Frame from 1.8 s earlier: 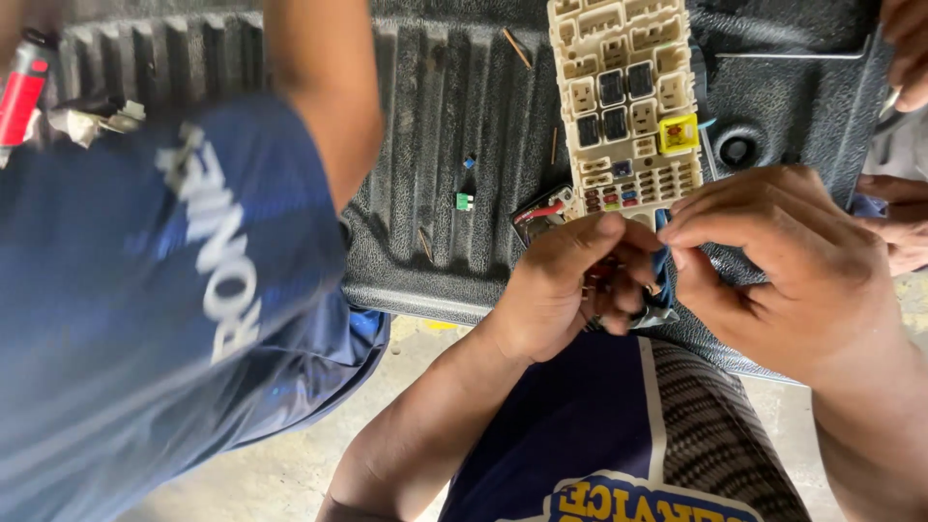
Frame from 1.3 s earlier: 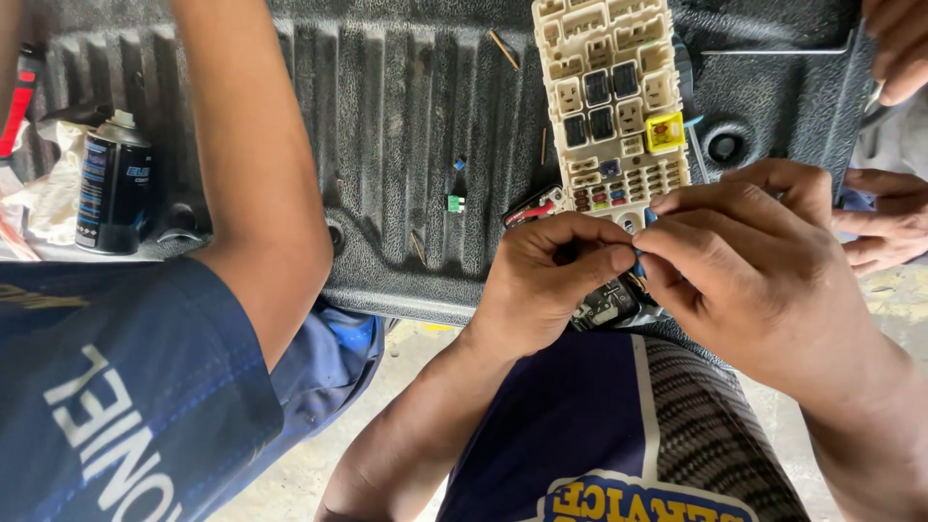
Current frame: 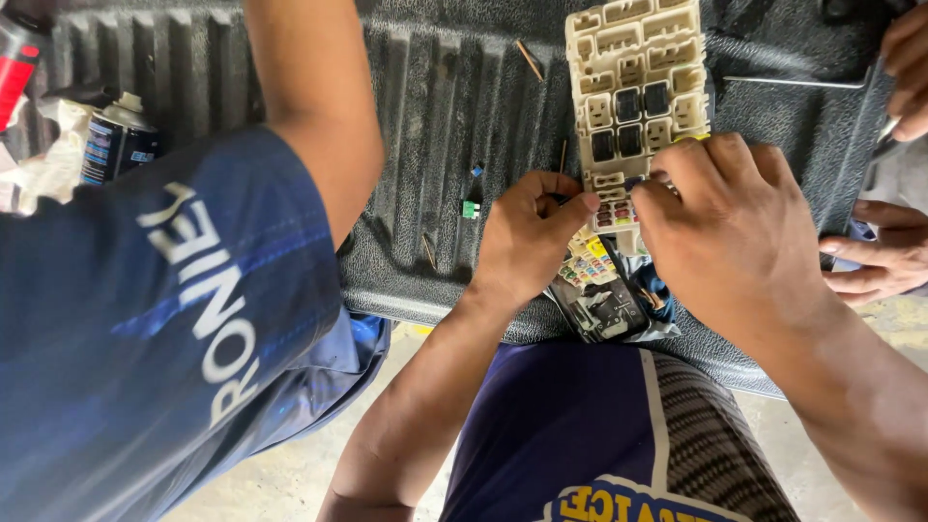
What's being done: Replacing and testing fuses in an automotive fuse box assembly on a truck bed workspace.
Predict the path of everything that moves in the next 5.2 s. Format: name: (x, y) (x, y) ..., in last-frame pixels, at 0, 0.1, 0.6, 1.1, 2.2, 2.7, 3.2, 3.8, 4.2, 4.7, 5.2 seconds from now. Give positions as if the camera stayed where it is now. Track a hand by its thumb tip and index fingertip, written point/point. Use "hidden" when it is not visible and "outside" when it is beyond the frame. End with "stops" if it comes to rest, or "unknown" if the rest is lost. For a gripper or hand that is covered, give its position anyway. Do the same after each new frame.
handful of small coloured fuses: hidden hidden hidden hidden hidden hidden hidden (543, 250) (533, 238) (570, 247) (602, 265)
blue blade fuse: hidden hidden (629, 206) (639, 201) hidden hidden (653, 202) stops
blue blade fuse: hidden hidden hidden hidden hidden hidden hidden (531, 240) (522, 226) (559, 236) (589, 232)
left hand: (591, 199)/(577, 197) (591, 197)/(576, 194) (617, 207)/(577, 188) (624, 203)/(577, 187) (626, 199)/(579, 195) (629, 198)/(574, 198) (509, 207)/(538, 217) (483, 177)/(591, 193) (444, 169)/(574, 178) (471, 176)/(614, 188) (526, 167)/(656, 196)
right hand: (649, 203)/(662, 201) (652, 201)/(661, 201) (642, 211)/(650, 200) (647, 206)/(662, 186) (655, 201)/(699, 121) (653, 198)/(698, 122) (757, 198)/(759, 164) (765, 230)/(790, 203) (789, 226)/(800, 201) (746, 242)/(760, 222) (635, 273)/(624, 239)

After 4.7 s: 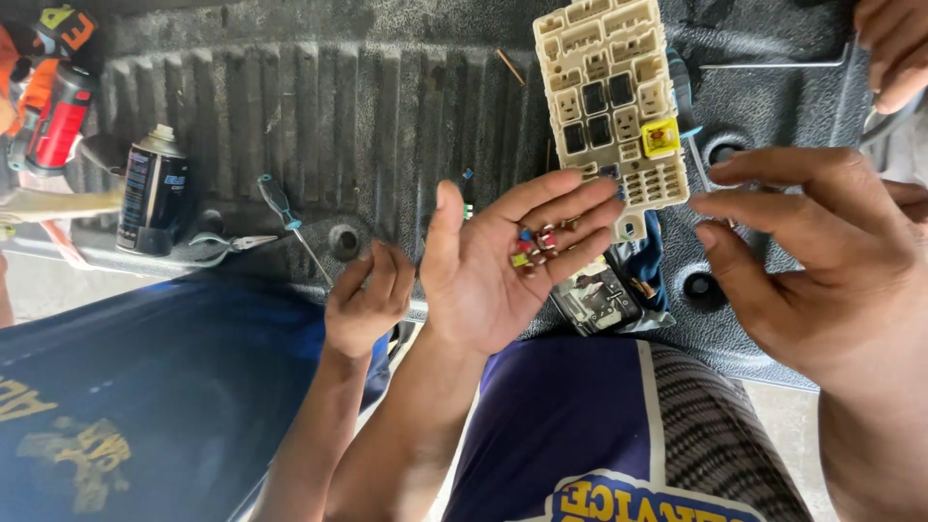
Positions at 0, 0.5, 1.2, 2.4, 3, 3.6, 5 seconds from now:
handful of small coloured fuses: (536, 245) (569, 259) (560, 246) hidden hidden (583, 295) (575, 304)
blue blade fuse: (525, 235) (549, 228) (587, 218) (563, 190) (561, 223) (591, 245) hidden
left hand: (435, 187)/(573, 184) (485, 173)/(616, 188) (530, 176)/(605, 189) (543, 196)/(564, 193) (535, 220)/(561, 225) (566, 243)/(596, 249) (577, 254)/(575, 290)
right hand: (703, 224)/(709, 204) (595, 264)/(575, 233) (603, 219)/(604, 202) (649, 288)/(654, 272) (636, 293)/(640, 270) (622, 304)/(619, 281) (719, 253)/(689, 265)

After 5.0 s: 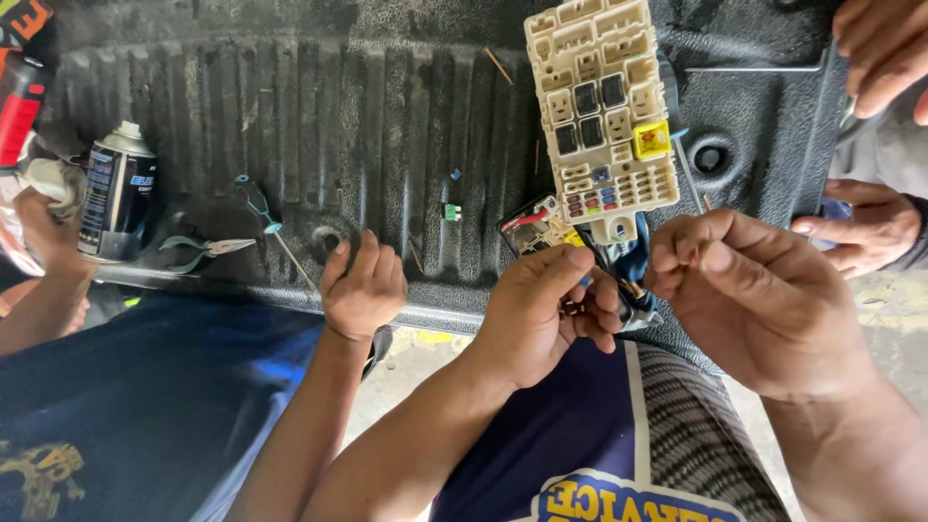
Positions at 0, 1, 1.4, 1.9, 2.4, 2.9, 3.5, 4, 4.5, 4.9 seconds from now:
red blade fuse: (693, 258) (641, 263) (643, 269) (640, 261) (645, 210) hidden hidden hidden hidden hidden
left hand: (577, 252)/(575, 289) (627, 278)/(628, 261) (620, 285)/(638, 268) (629, 277)/(632, 257) (609, 235)/(601, 224) (603, 234)/(618, 206) (607, 239)/(626, 205) (601, 236)/(631, 205) (609, 230)/(612, 214) (610, 226)/(609, 211)
right hand: (723, 252)/(694, 265) (642, 276)/(665, 247) (639, 286)/(651, 257) (646, 272)/(653, 248) (655, 219)/(661, 210) (645, 215)/(639, 195) (655, 202)/(676, 160) (637, 198)/(651, 170) stops

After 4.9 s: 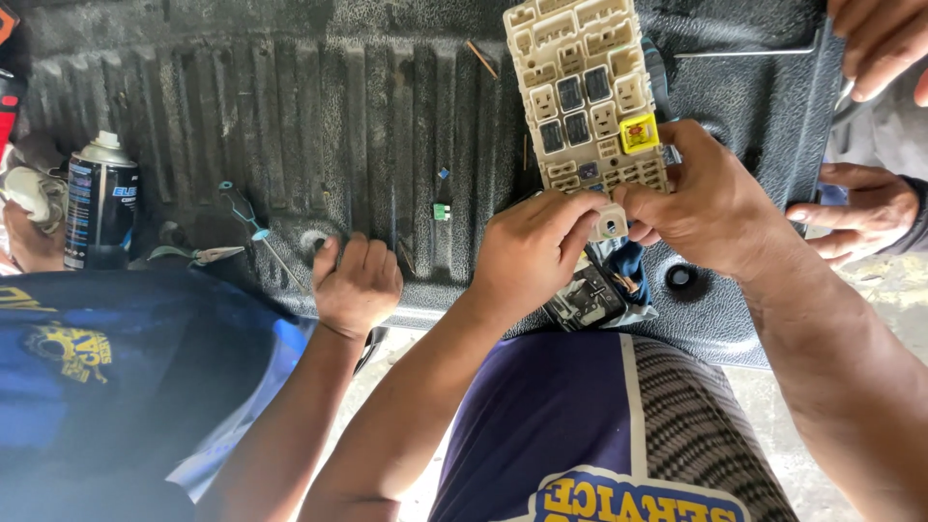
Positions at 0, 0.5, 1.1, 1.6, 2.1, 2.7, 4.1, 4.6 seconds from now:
handful of small coloured fuses: hidden hidden (516, 259) (578, 290) hidden hidden hidden hidden
blue blade fuse: hidden hidden (513, 245) (566, 247) (627, 250) (619, 267) hidden hidden
left hand: (600, 216)/(598, 201) (601, 218)/(604, 201) (465, 199)/(553, 196) (486, 211)/(619, 213) (585, 252)/(613, 257) (610, 275)/(618, 266) (600, 202)/(587, 198) (609, 210)/(595, 196)
right hand: (621, 188)/(644, 154) (623, 189)/(647, 158) (637, 188)/(676, 130) (595, 286)/(587, 266) (642, 265)/(645, 247) (630, 273)/(631, 255) (637, 191)/(633, 175) (623, 190)/(656, 140)

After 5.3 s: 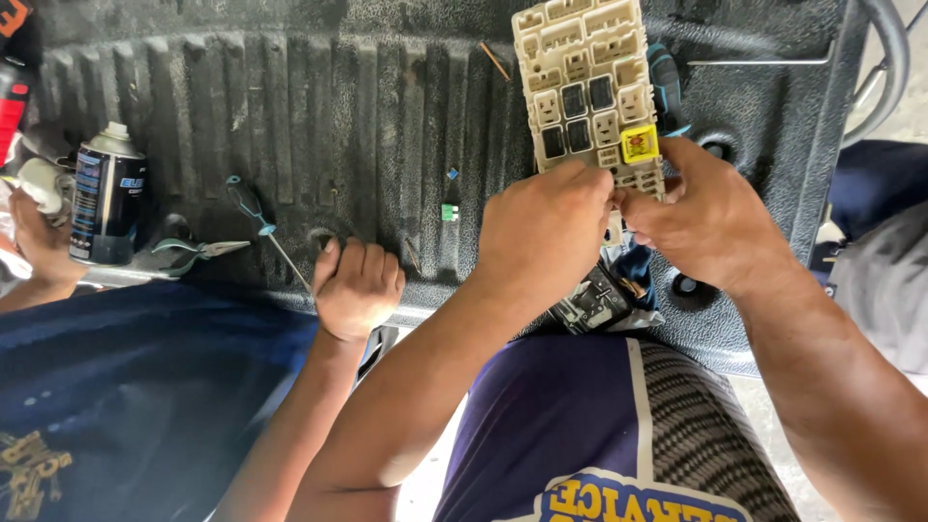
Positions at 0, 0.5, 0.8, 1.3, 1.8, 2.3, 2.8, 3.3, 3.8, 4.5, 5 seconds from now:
handful of small coloured fuses: hidden hidden hidden (538, 296) (579, 298) hidden hidden hidden hidden hidden hidden
brown blade fuse: hidden hidden hidden hidden hidden (628, 264) (615, 257) (638, 182) (626, 182) (611, 181) hidden
left hand: (602, 205)/(594, 201) (602, 204)/(596, 195) (542, 198)/(549, 216) (483, 222)/(579, 250) (494, 219)/(620, 239) (606, 272)/(623, 284) (610, 268)/(612, 270) (555, 239)/(553, 240) (577, 218)/(587, 188) (600, 215)/(604, 183) (596, 221)/(608, 185)
right hand: (624, 200)/(635, 174) (619, 196)/(662, 155) (630, 191)/(661, 169) (632, 248)/(637, 236) (609, 307)/(590, 276) (654, 270)/(642, 263) (633, 275)/(612, 261) (648, 186)/(654, 177) (630, 196)/(624, 193) (625, 186)/(633, 175) (640, 170)/(679, 120)

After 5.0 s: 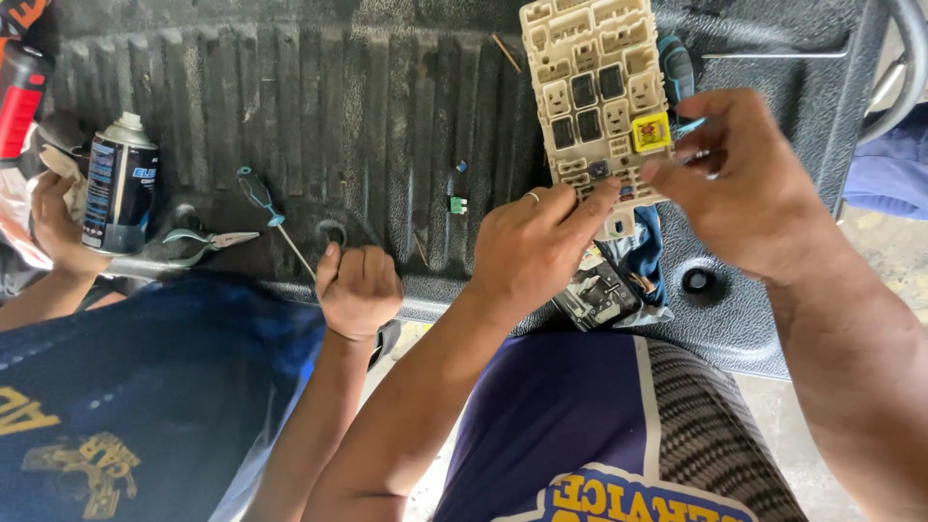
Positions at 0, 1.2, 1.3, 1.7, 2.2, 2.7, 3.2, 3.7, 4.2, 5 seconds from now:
right hand: (649, 167)/(691, 115) (638, 167)/(652, 129) (647, 164)/(675, 119) (631, 191)/(631, 180) (662, 171)/(659, 158) (642, 198)/(625, 186) (644, 182)/(632, 177) (643, 186)/(644, 196) (646, 173)/(690, 135) (633, 183)/(649, 176)

